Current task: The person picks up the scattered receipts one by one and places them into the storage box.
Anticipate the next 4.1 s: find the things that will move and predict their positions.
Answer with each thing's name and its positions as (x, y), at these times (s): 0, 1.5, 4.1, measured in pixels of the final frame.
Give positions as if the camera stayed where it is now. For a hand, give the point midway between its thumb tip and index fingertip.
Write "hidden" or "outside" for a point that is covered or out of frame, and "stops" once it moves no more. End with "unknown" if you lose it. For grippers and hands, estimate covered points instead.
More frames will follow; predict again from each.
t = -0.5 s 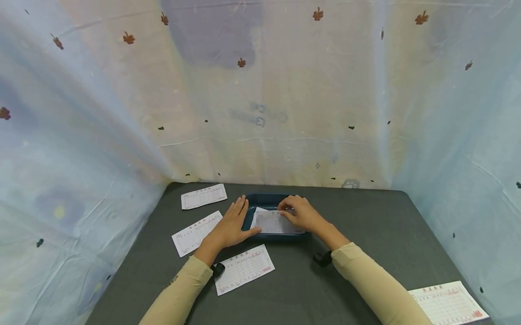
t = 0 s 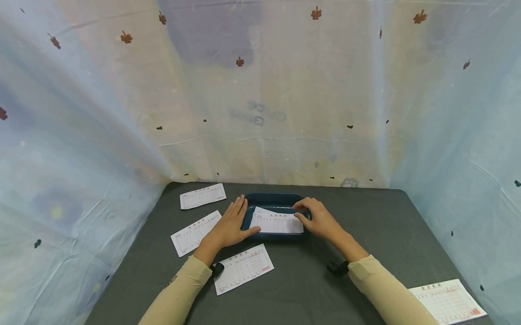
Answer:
right hand: (291, 213) (374, 239) unknown

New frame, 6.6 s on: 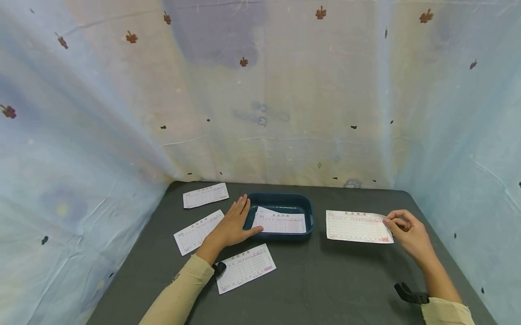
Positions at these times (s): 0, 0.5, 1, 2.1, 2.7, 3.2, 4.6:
white printed receipt: (358, 227) (328, 219) (305, 214) (280, 218) (279, 221) stops
right hand: (383, 220) (351, 211) (327, 207) (298, 209) (299, 210) (296, 206) (292, 212)

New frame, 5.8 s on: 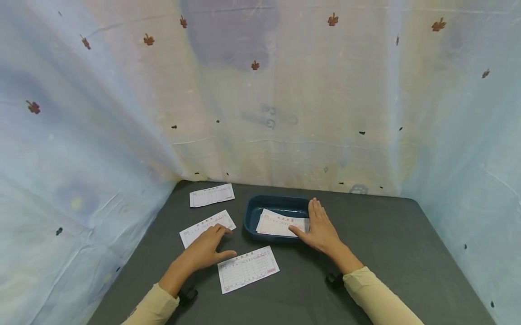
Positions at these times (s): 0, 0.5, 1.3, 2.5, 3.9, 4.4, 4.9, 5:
white printed receipt: (248, 269) (248, 269) (248, 266) (246, 256) (267, 211) (277, 216) (281, 223) (281, 224)
left hand: (230, 245) (228, 264) (226, 267) (226, 247) (248, 204) (259, 207) (264, 214) (264, 215)

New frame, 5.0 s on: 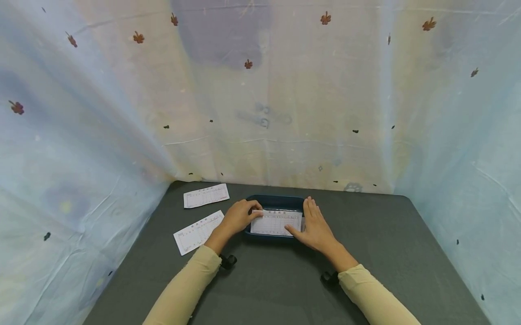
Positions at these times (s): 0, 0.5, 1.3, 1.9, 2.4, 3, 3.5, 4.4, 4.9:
white printed receipt: (199, 233) (199, 233) (199, 233) (199, 233) (202, 234) (203, 233) (204, 231) (205, 219) (211, 204)
left hand: (260, 214) (255, 214) (216, 213) (195, 225) (186, 234) (185, 239) (185, 238) (184, 214) (189, 201)

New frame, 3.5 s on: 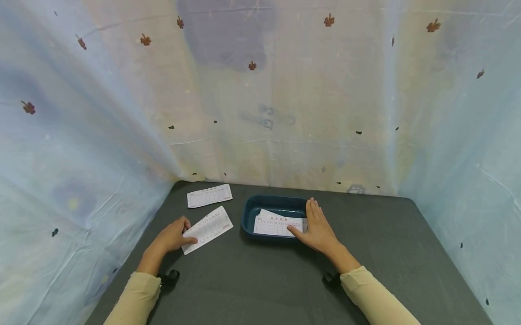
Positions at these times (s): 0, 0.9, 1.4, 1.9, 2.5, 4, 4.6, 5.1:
white printed receipt: (207, 229) (207, 218) (213, 203) (230, 197) (249, 199) (276, 216) (276, 221) (276, 225)
left hand: (189, 237) (187, 214) (193, 200) (209, 194) (231, 193) (262, 208) (262, 210) (244, 199)

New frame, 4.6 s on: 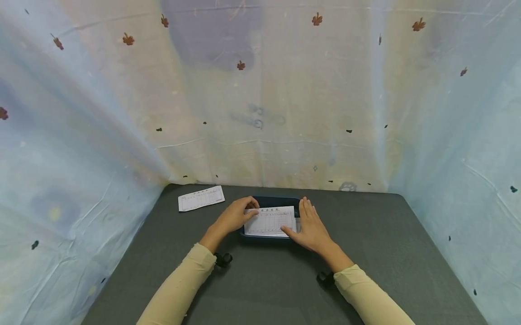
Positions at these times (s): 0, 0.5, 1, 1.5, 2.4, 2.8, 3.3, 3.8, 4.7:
white printed receipt: (201, 199) (201, 199) (201, 199) (201, 199) (199, 199) (199, 199) (202, 204) (206, 201) (216, 190)
left hand: (255, 211) (237, 200) (212, 194) (190, 197) (178, 201) (180, 203) (179, 204) (182, 200) (190, 189)

